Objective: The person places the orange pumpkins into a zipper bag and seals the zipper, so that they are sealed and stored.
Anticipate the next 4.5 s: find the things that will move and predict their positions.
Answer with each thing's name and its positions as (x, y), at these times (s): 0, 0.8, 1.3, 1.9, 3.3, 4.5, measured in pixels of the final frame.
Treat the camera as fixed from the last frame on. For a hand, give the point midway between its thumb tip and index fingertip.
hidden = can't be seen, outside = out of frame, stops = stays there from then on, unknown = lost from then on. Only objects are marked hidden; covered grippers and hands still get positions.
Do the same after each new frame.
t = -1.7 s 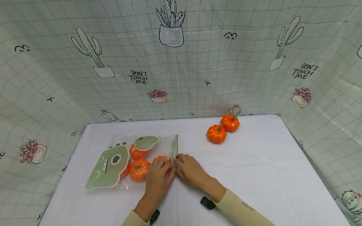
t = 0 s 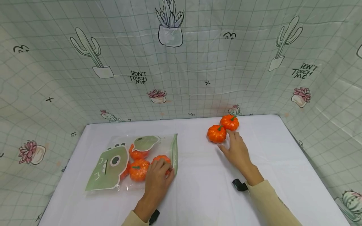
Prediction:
small orange pumpkin: (217, 134) (214, 134) (210, 137) (192, 151) (176, 155) (168, 151)
right hand: (223, 137) (218, 135) (213, 137) (195, 151) (179, 155) (177, 152)

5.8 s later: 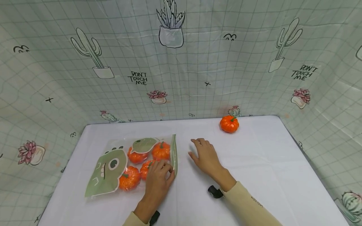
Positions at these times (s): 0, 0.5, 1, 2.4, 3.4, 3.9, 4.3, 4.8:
small orange pumpkin: (229, 124) (229, 124) (229, 124) (229, 124) (225, 126) (210, 136) (195, 146) (184, 151)
right hand: (192, 146) (218, 136) (232, 132) (233, 125) (228, 127) (213, 136) (198, 146) (186, 152)

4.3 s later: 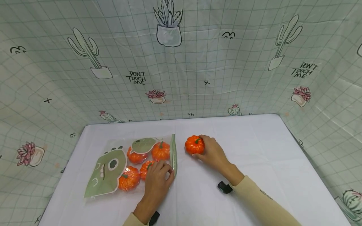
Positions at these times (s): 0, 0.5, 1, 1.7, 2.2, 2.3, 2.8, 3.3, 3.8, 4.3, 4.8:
small orange pumpkin: (195, 145) (183, 151) (178, 153) (174, 155) (168, 155) (168, 155) (165, 153) (164, 153) (162, 153) stops
right hand: (198, 146) (186, 151) (179, 153) (179, 155) (175, 155) stops

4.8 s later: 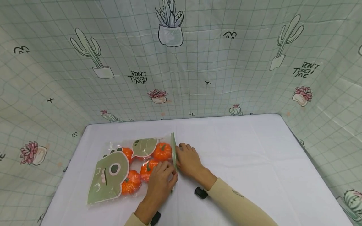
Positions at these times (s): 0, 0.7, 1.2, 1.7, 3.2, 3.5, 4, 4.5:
left hand: (178, 173) (179, 173) (179, 175) (179, 176) (175, 195) (174, 195) (172, 191) (169, 189)
right hand: (176, 152) (182, 157) (185, 162) (187, 163) (188, 171) (185, 173) (179, 180) (171, 186)

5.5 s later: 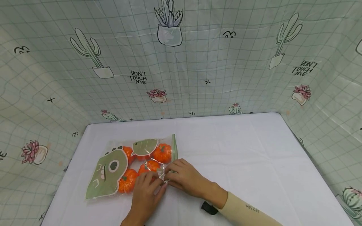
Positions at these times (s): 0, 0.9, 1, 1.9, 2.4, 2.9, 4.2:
clear zipper bag with green dinosaur print: (132, 166) (132, 165) (132, 165) (134, 166) (134, 166) (136, 166) (140, 164)
right hand: (168, 180) (170, 173) (171, 171) (173, 163) (174, 160) (176, 153) (181, 138)

